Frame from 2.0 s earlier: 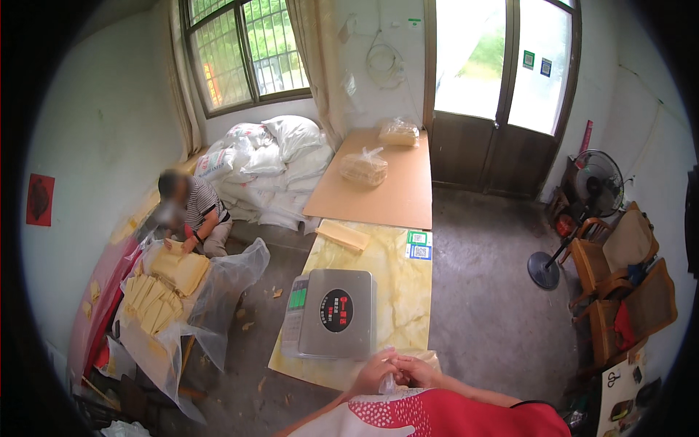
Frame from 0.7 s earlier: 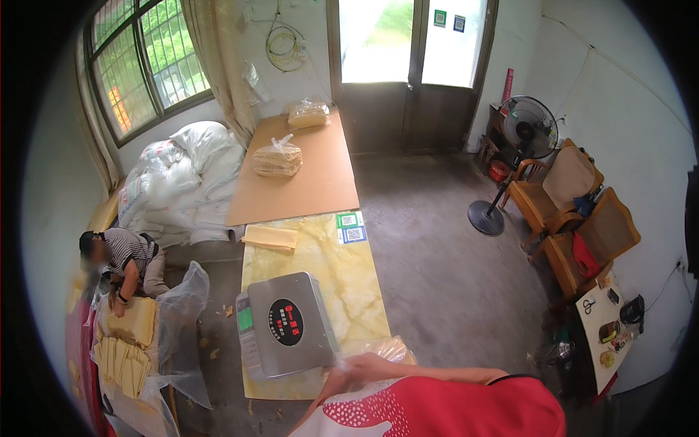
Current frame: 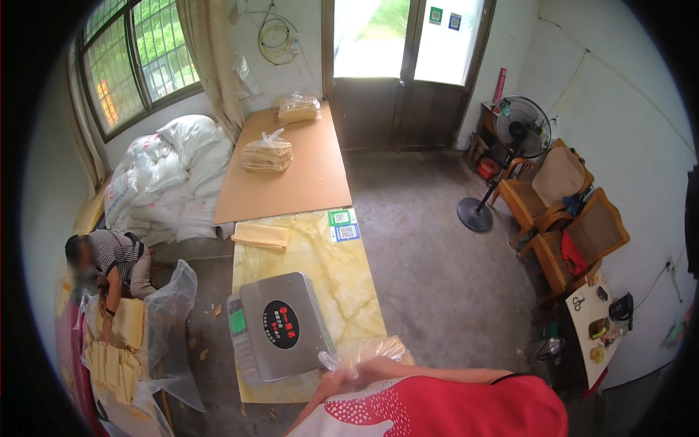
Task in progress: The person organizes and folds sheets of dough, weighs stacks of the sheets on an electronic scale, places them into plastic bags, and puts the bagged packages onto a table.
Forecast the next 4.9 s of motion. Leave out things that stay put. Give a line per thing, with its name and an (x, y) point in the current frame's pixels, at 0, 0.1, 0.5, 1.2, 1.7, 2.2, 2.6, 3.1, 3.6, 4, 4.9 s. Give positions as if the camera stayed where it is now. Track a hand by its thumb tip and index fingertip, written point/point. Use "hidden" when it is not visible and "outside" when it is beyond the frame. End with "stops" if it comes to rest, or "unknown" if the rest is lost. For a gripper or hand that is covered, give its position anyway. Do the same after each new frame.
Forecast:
clear bag of folded dough sheets: (376, 353) (376, 352) (381, 352) (371, 353) (381, 365) (386, 367) (396, 323) (397, 198) (395, 164) (363, 137) (308, 117)
left hand: (347, 376)/(352, 374) (351, 374)/(354, 374) (364, 375)/(359, 371) (357, 374)/(355, 372) (353, 383)/(348, 383) (364, 383)/(362, 376) (375, 334)/(374, 325) (398, 207)/(397, 199) (389, 163)/(384, 158) (308, 151)/(298, 148) (275, 154)/(273, 153)
right hand: (359, 376)/(359, 378) (361, 375)/(361, 378) (361, 368)/(356, 365) (360, 372)/(358, 370) (358, 378)/(354, 375) (388, 348)/(383, 345) (405, 298)/(397, 296) (400, 215)/(394, 209) (393, 174)/(388, 172) (361, 133)/(360, 134) (310, 130)/(306, 128)

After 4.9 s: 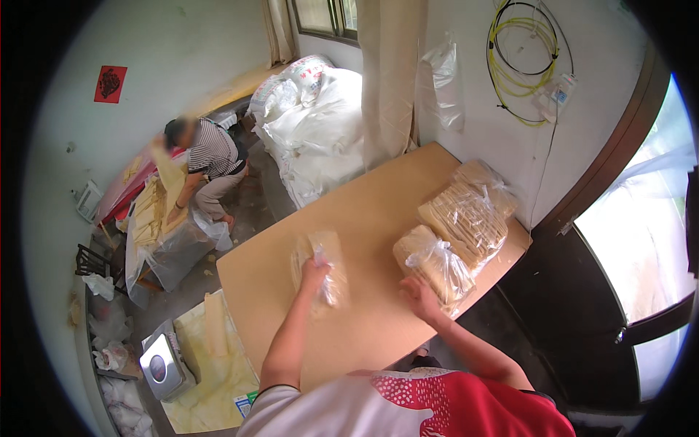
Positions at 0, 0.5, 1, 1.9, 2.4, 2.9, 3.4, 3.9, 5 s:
clear bag of folded dough sheets: (321, 273) (386, 308) (392, 303) (404, 291) (403, 291) (403, 291) (403, 291) hidden hidden
folded yellow dough sheet: (216, 324) (216, 324) (216, 324) (216, 324) (216, 324) (230, 367) (199, 433) outside (137, 399)
left hand: (328, 267)/(326, 263) (363, 324)/(358, 320) (383, 306)/(384, 303) (313, 326)/(299, 324) (234, 338)/(219, 330) (250, 387)/(249, 377) (188, 430)/(183, 424) outside unknown
right hand: (405, 293)/(407, 282) (396, 299)/(405, 291) (403, 309)/(411, 284) (419, 295)/(408, 273) (386, 322)/(381, 306) (267, 369)/(267, 363) (215, 424)/(213, 421) outside (142, 399)/(143, 397)

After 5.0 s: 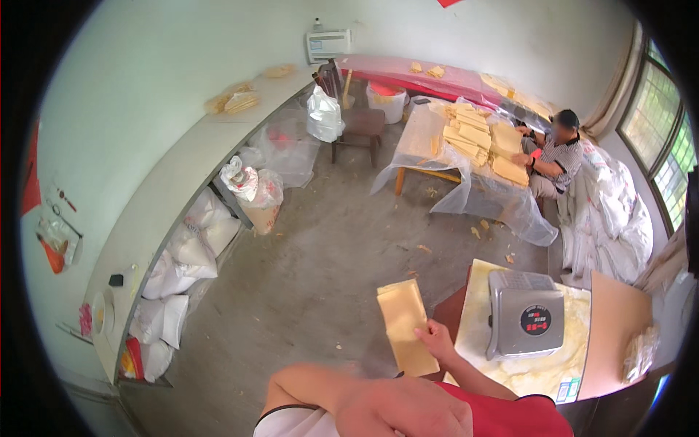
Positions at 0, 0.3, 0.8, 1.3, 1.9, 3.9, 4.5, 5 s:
folded yellow dough sheet: (407, 327) (384, 305) (382, 239) (413, 195) (408, 152) (432, 140) stops
left hand: outside (299, 366)/(320, 384) (357, 159)/(390, 158) (363, 174)/(366, 175) (372, 119)/(373, 120) (401, 143)/(402, 144) (445, 120)/(446, 124) (467, 132)/(469, 130)
right hand: (416, 332)/(414, 328) (394, 314)/(394, 315) (388, 245)/(388, 243) (420, 190)/(419, 188) (414, 149)/(415, 149) (382, 49)/(383, 48) (448, 91)/(445, 93) (462, 153)/(461, 155)

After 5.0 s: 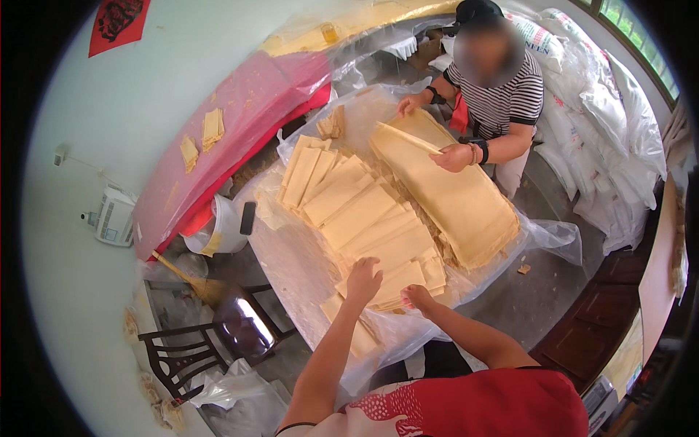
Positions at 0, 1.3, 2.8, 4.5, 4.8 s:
stack of folded dough sheets: (399, 281) (393, 288) (412, 294) (347, 339) (339, 320)
left hand: (380, 273)/(377, 262) (362, 296)/(360, 286) (395, 297)/(396, 282) (346, 350)/(332, 328) (340, 329)/(333, 316)
right hand: (400, 294)/(402, 297) (403, 301)/(403, 305) (418, 292)/(421, 288) (357, 343)/(353, 323) (347, 326)/(347, 313)

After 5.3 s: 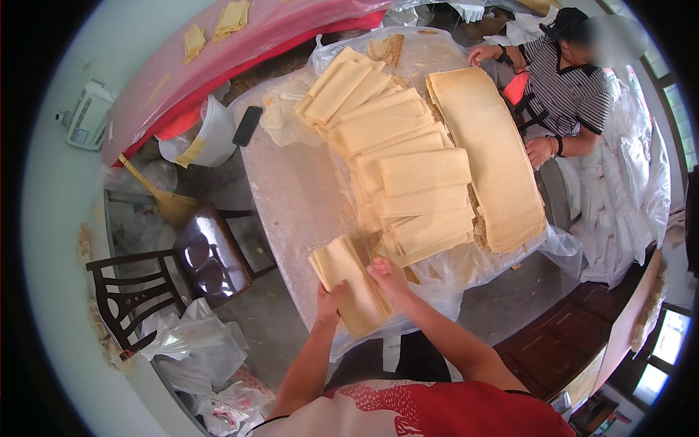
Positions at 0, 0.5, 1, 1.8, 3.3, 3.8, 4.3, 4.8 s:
stack of folded dough sheets: (425, 175) (425, 175) (448, 195) (443, 234) (434, 280) (350, 283) (338, 282) (343, 287)
left hand: (346, 284)/(337, 273) (367, 212)/(360, 190) (422, 216)/(426, 192) (426, 240)/(421, 219) (431, 285)/(429, 262) (335, 279)/(333, 272) (330, 287)/(313, 284) (321, 270)/(297, 263)
right hand: (370, 268)/(375, 263) (424, 213)/(420, 215) (436, 204)/(431, 201) (426, 247)/(433, 244) (430, 289)/(437, 272) (366, 293)/(374, 269) (358, 292)/(363, 271) (425, 195)/(425, 202)

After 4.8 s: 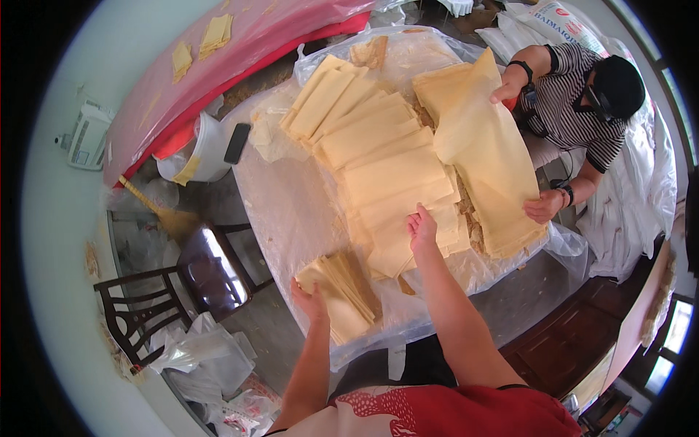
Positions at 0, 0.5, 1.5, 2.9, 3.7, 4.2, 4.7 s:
stack of folded dough sheets: (399, 182) (394, 172) (418, 222) (296, 250) (302, 227) (316, 279) (328, 315)
left hand: (316, 284)/(293, 278) (352, 216)/(343, 194) (406, 233)/(387, 205) (306, 264)/(290, 236) (293, 238)/(293, 222) (290, 279)/(310, 271) (302, 308)/(319, 298)
right hand: (417, 204)/(418, 212) (401, 185)/(403, 184) (420, 233)/(422, 221) (320, 260)/(311, 231) (327, 217)/(321, 208) (331, 280)/(327, 257) (340, 317)/(342, 285)

